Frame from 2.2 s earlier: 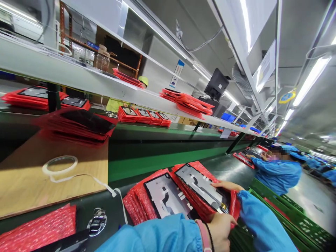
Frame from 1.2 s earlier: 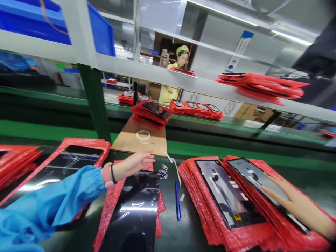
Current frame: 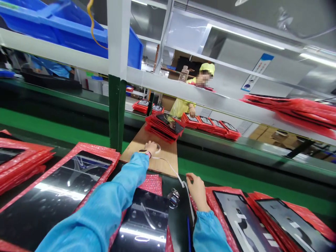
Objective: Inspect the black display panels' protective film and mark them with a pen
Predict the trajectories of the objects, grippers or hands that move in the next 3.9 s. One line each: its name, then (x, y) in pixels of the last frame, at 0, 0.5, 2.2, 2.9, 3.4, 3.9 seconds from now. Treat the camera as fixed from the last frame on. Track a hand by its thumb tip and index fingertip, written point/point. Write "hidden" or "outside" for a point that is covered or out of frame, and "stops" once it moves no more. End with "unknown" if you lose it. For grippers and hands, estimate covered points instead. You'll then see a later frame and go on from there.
white tape roll with trailing strip: (156, 148) (175, 140) (246, 101) (248, 103) (241, 101) (241, 101)
left hand: (162, 150)/(161, 146) (175, 144)/(173, 143) (239, 99)/(240, 103) (248, 108)/(244, 98) (218, 168)/(212, 158) (200, 168)/(200, 169)
right hand: (184, 176)/(185, 176) (178, 159)/(180, 153) (244, 121)/(238, 123) (232, 129)/(227, 129) (216, 153)/(211, 154) (222, 154)/(215, 155)

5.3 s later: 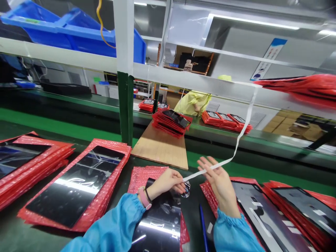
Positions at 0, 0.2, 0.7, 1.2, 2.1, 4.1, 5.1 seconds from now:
black display panel: (159, 223) (159, 223) (159, 223) (159, 223) (159, 223) (187, 218) (209, 174)
small piece of white tape: hidden hidden hidden hidden (183, 179) (220, 239) (242, 177)
left hand: (188, 178)/(183, 183) (181, 175)/(182, 180) (180, 179)/(182, 183) (176, 162)/(174, 167) (183, 176)/(188, 178) (171, 200)/(176, 185) (165, 221)/(199, 191)
right hand: (207, 163)/(212, 156) (205, 169)/(218, 157) (186, 179)/(183, 180) (189, 180)/(186, 178) (186, 180)/(185, 179) (212, 219)/(214, 223) (235, 169)/(233, 165)

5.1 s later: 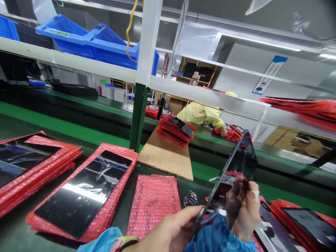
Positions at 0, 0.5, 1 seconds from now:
black display panel: (226, 193) (226, 198) (221, 199)
small piece of white tape: (256, 196) (249, 193) (247, 195)
right hand: (249, 187)/(246, 183) (242, 187)/(241, 183) (239, 187)/(238, 186)

